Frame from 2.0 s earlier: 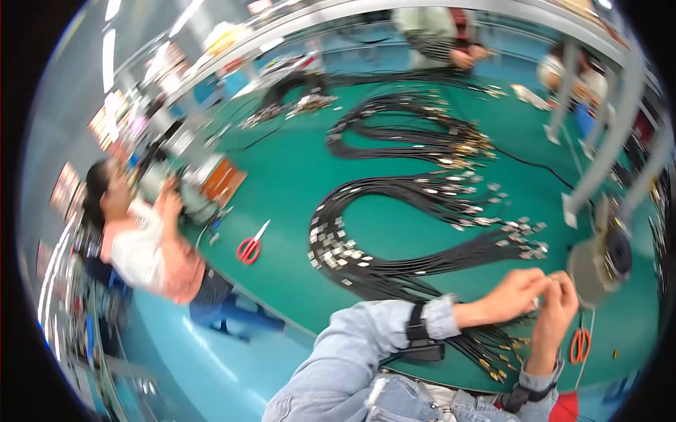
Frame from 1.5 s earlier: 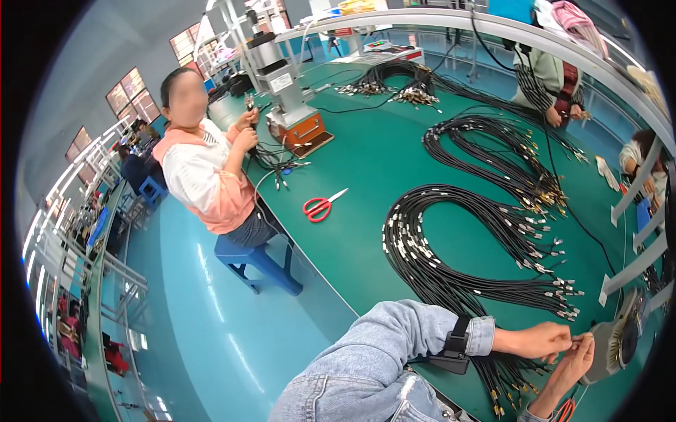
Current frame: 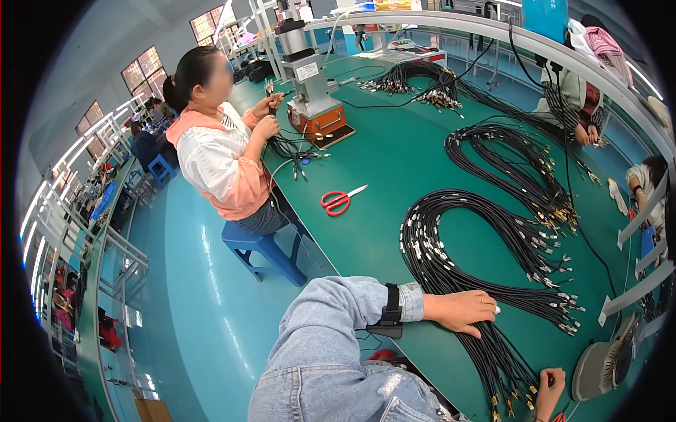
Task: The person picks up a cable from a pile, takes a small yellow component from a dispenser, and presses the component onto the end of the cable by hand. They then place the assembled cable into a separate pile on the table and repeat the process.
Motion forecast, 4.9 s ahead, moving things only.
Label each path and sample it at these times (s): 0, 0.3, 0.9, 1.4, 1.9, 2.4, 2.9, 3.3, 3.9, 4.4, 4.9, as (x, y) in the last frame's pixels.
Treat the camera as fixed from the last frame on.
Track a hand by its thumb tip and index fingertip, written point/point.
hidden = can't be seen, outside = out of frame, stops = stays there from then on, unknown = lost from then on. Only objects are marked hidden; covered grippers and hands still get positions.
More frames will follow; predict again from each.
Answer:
bundle of black cables with yellow-taped ends: (492, 353) (492, 353) (503, 363) (523, 371) stops
black cable with metal terminal: hidden hidden hidden hidden (544, 316) (564, 337) (566, 344) stops
small yellow tape piece: hidden hidden hidden hidden (606, 384) (612, 373) (569, 351) stops
left hand: (472, 341)/(490, 320) (471, 367)/(506, 342) (472, 364)/(489, 348) (525, 329)/(533, 322) (546, 321)/(546, 317) (562, 338)/(562, 337) (564, 344)/(565, 344) (565, 345)/(564, 347) stops
right hand: (545, 373)/(547, 370) (545, 374)/(550, 372) (508, 397)/(518, 384) (564, 392)/(568, 385) (604, 389)/(601, 386) (614, 374)/(610, 373) (567, 356)/(564, 360) stops

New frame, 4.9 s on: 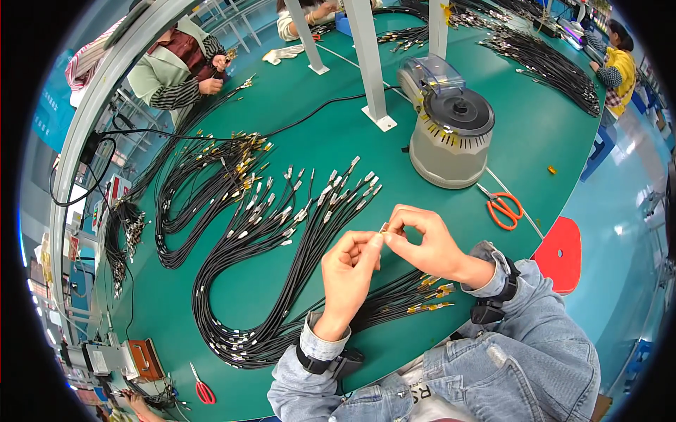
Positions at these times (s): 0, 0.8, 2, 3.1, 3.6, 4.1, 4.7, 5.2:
right hand: (386, 239)/(394, 240) (382, 238)/(380, 235) (382, 243)/(384, 243) (387, 243)/(392, 242) (385, 239)/(390, 239) unknown

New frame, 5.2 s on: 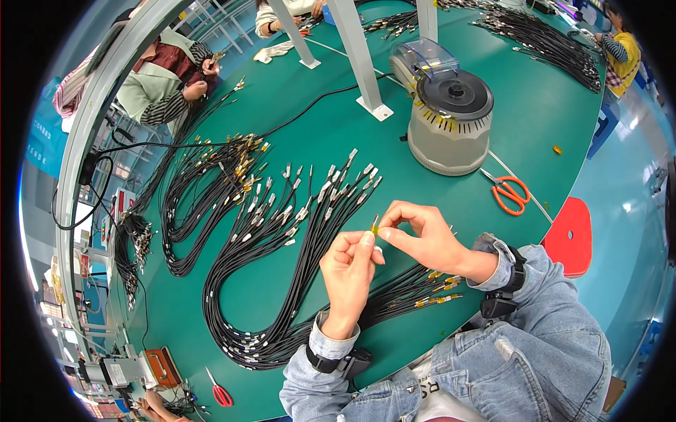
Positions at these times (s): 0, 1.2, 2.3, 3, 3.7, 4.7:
black cable with metal terminal: (374, 231) (373, 235) (378, 233) (375, 229) (383, 230) (394, 273)
small yellow tape piece: (375, 229) (374, 232) (379, 230) (375, 225) (390, 222) (443, 242)
left hand: (368, 235)/(373, 237) (363, 235)/(378, 245) (378, 236)/(379, 240) (379, 235)/(376, 237) (386, 241)/(381, 236) (327, 246)/(322, 240)
right hand: (383, 234)/(383, 233) (383, 233)/(380, 235) (383, 225)/(378, 227) (393, 208)/(381, 207) (393, 231)/(386, 223) (491, 113)/(489, 108)

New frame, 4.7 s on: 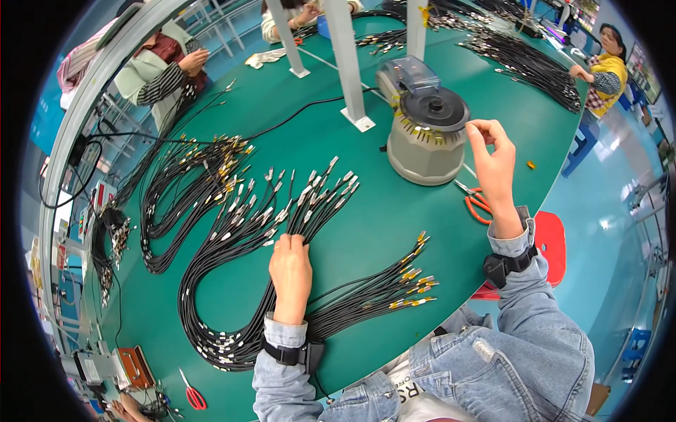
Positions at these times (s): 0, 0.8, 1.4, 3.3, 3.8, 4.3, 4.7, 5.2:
small yellow tape piece: hidden hidden (465, 125) (386, 207) (390, 208) (379, 208) (380, 208) (383, 204)
left hand: (305, 248)/(301, 241) (307, 248)/(302, 242) (311, 244)/(305, 239) (379, 222)/(378, 210) (378, 220)/(379, 218) (362, 212)/(362, 225) (361, 212)/(362, 223) (366, 218)/(367, 220)
right hand: (469, 126)/(467, 123) (443, 134)/(440, 144) (468, 123)/(457, 135) (388, 219)/(386, 226) (388, 222)/(387, 227) (384, 223)/(376, 216) (382, 222)/(383, 223) (385, 218)/(384, 222)

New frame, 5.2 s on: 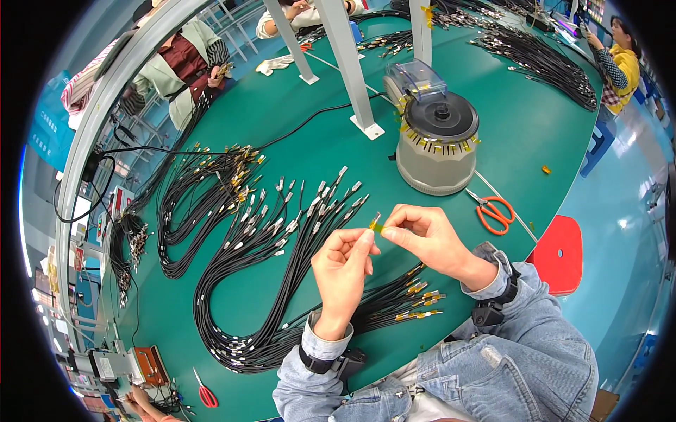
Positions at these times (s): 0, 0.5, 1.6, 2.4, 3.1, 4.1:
black cable with metal terminal: (373, 227) (376, 231) (382, 247) (379, 262) (374, 286) hidden
small yellow tape piece: (377, 227) (378, 229) (385, 241) (423, 248) (425, 267) hidden
small yellow tape piece: hidden hidden hidden hidden (454, 159) (354, 249)
left hand: (368, 234)/(369, 236) (368, 235)/(374, 239) (373, 240)/(387, 260) (368, 272)/(361, 259) (325, 239)/(319, 236) (351, 252)/(354, 240)
right hand: (387, 235)/(387, 238) (387, 235)/(387, 239) (391, 237)/(385, 238) (482, 114)/(481, 120) (464, 154)/(457, 157) (361, 254)/(364, 252)

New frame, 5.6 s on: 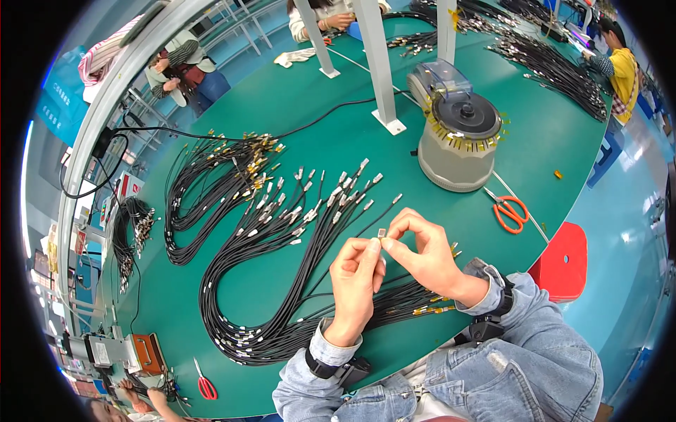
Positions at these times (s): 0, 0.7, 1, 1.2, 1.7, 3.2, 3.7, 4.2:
black cable with metal terminal: (379, 241) (374, 243) (377, 239) (376, 239) (377, 240) (376, 241) (382, 248) (400, 253)
small yellow tape piece: (382, 242) (377, 243) (380, 237) (379, 236) (379, 238) (377, 239) (384, 243) (410, 252)
left hand: (376, 245)/(379, 248) (364, 239)/(373, 244) (374, 244)/(369, 232) (374, 246)/(370, 229) (375, 247)/(374, 242) (367, 241)/(380, 250) (375, 248)/(387, 262) (397, 256)/(399, 253)
right hand: (387, 245)/(390, 244) (388, 244)/(388, 244) (390, 242)/(390, 243) (390, 242)/(390, 242) (389, 247)/(391, 248) (389, 241)/(382, 242) (388, 248)/(380, 247) (448, 188)/(440, 176)

